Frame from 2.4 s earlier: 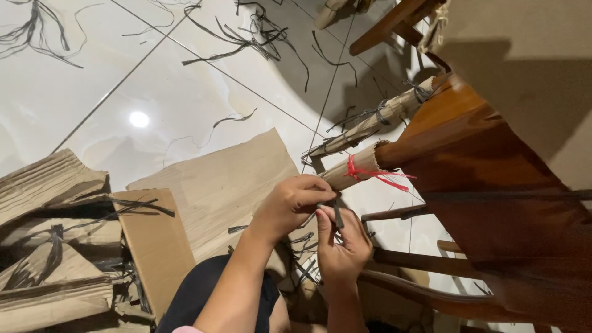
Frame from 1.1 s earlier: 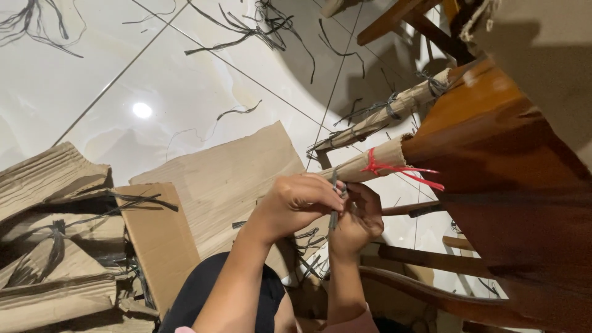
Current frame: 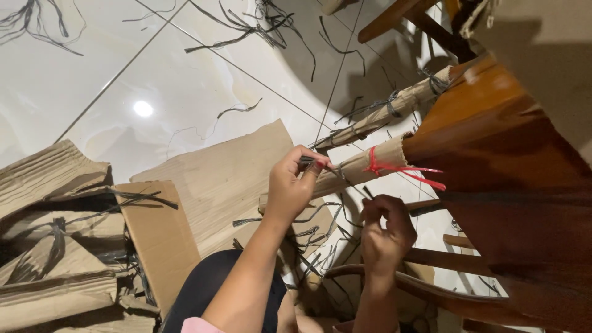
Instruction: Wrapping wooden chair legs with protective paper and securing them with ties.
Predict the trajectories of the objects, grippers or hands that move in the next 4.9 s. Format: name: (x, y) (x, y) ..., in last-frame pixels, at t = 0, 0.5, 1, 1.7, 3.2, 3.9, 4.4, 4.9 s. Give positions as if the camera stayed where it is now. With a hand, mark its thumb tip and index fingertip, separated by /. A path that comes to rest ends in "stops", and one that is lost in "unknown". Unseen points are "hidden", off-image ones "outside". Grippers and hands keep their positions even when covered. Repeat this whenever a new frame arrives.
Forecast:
left hand: (322, 163)/(325, 162) (342, 185)/(334, 183) (341, 188)/(341, 186) (344, 197)/(345, 189) (339, 189)/(340, 186) (336, 190)/(336, 186) (340, 191)/(348, 184) (342, 177)/(341, 179)
right hand: (371, 211)/(372, 203) (376, 201)/(383, 195) (351, 222)/(351, 216) (345, 206)/(348, 196) (347, 193)/(359, 188) (352, 191)/(360, 190) (354, 194)/(359, 189) (371, 189)/(374, 188)

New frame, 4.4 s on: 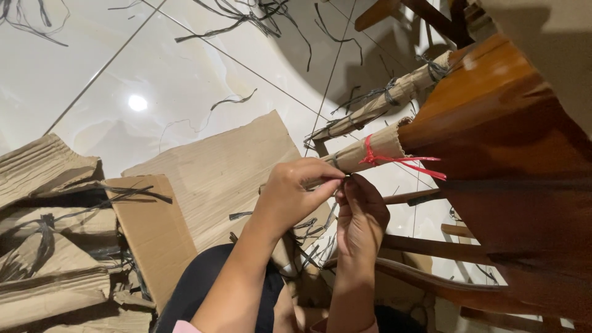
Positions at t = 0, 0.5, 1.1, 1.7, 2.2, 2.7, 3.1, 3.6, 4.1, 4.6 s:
black plastic tie: hidden hidden hidden (285, 216) (334, 198) (316, 159) (277, 157) (311, 183) (317, 190) (315, 187)
left hand: (334, 183)/(343, 176) (336, 169)/(335, 171) (268, 177)/(268, 182) (284, 194)/(280, 179) (317, 191)/(333, 160) (314, 162)/(315, 165) (285, 163)/(293, 163) (311, 194)/(306, 192) (316, 193)/(315, 195) (317, 196)/(319, 199)
right hand: (349, 186)/(355, 181) (367, 181)/(370, 180) (291, 230)/(293, 223) (282, 219)/(287, 218) (330, 200)/(327, 201) (338, 173)/(336, 166) (329, 189)/(327, 187) (326, 210)/(320, 205) (306, 217)/(301, 210) (321, 217)/(324, 199)

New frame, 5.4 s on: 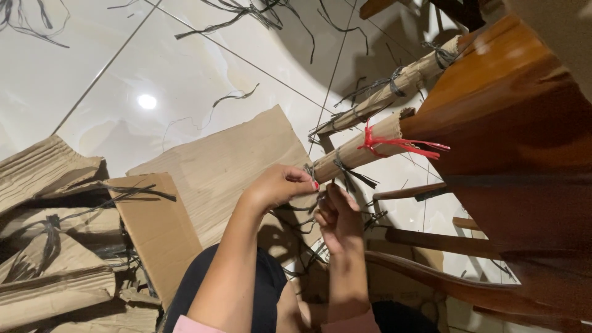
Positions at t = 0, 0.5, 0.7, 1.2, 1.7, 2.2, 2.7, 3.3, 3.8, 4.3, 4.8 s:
left hand: (317, 190)/(311, 187) (321, 190)/(315, 186) (319, 187)/(314, 187) (317, 192)/(310, 193) (309, 196)/(321, 183) (306, 186)/(306, 183) (287, 135)/(295, 152) (321, 188)/(316, 184) (320, 184)/(323, 179) (327, 188)/(320, 178) (322, 187)/(321, 179)
right hand: (333, 184)/(336, 199) (317, 194)/(317, 199) (316, 197)/(321, 192) (328, 186)/(333, 185) (321, 188)/(333, 188) (319, 194)/(328, 193) (346, 181)/(343, 181) (354, 183)/(354, 185) (323, 207)/(322, 204) (316, 198)/(313, 197) (336, 180)/(341, 179)

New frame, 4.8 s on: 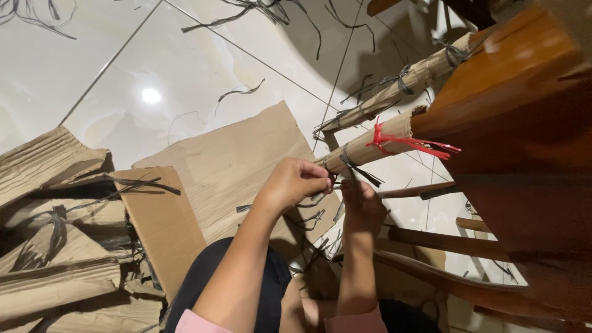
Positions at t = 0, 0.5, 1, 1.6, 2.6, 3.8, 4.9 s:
black plastic tie: hidden hidden hidden hidden hidden (283, 197) (327, 192)
left hand: (330, 186)/(328, 178) (327, 181)/(329, 178) (329, 182)/(330, 180) (324, 179)/(324, 176) (325, 184)/(325, 180) (269, 175)/(269, 167) (293, 159)/(295, 154)
right hand: (343, 179)/(348, 178) (339, 174)/(336, 183) (334, 177)/(331, 179) (333, 178)/(343, 177) (327, 185)/(327, 181) (283, 205)/(289, 196) (339, 188)/(330, 198)

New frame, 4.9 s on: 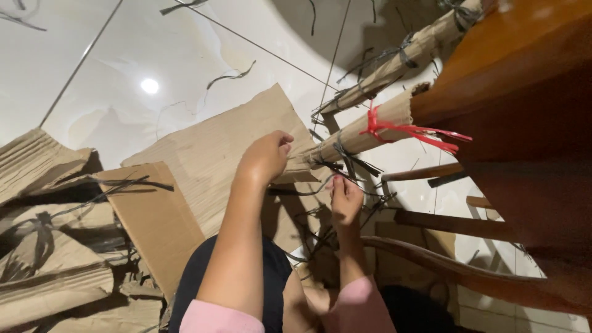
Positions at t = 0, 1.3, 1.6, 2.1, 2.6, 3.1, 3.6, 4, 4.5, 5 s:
black plastic tie: (326, 181) (294, 166) (298, 171) (313, 173) (310, 175) (304, 171) (301, 169) (298, 167) (301, 171) (301, 172)
left hand: (286, 149)/(288, 143) (287, 188)/(286, 175) (300, 184)/(298, 181) (308, 175)/(301, 173) (306, 178)/(301, 172) (307, 182)/(306, 177) (301, 183)/(303, 181) (302, 188)/(304, 184) (298, 188)/(304, 187) (290, 161)/(296, 170)
right hand: (338, 177)/(328, 187) (315, 173)/(317, 176) (317, 168)/(323, 168) (327, 186)/(328, 190) (316, 188)/(307, 195) (312, 175)/(311, 173) (308, 171)/(305, 173) (304, 167)/(303, 174) (304, 175)/(298, 185) (306, 184)/(305, 187)

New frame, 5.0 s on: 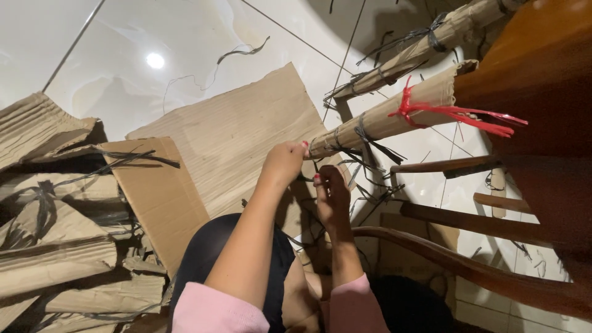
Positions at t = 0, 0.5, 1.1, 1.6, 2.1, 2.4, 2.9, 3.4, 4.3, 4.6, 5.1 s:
left hand: (303, 148)/(308, 157) (288, 126)/(299, 137) (309, 162)/(310, 163) (316, 166)/(311, 158) (318, 161)/(312, 156) (318, 162)/(311, 157) (313, 160)/(311, 159) (310, 161)/(308, 163) (304, 159)/(311, 155) (304, 159)/(307, 159) (302, 152)/(302, 151)
right hand: (317, 173)/(317, 175) (330, 155)/(330, 167) (325, 176)/(320, 187) (311, 184)/(308, 187) (318, 181)/(313, 182) (321, 166)/(319, 161) (315, 163)/(317, 160) (317, 158)/(317, 158) (320, 158)/(329, 160) (318, 158)/(328, 158) (324, 170)/(335, 168)

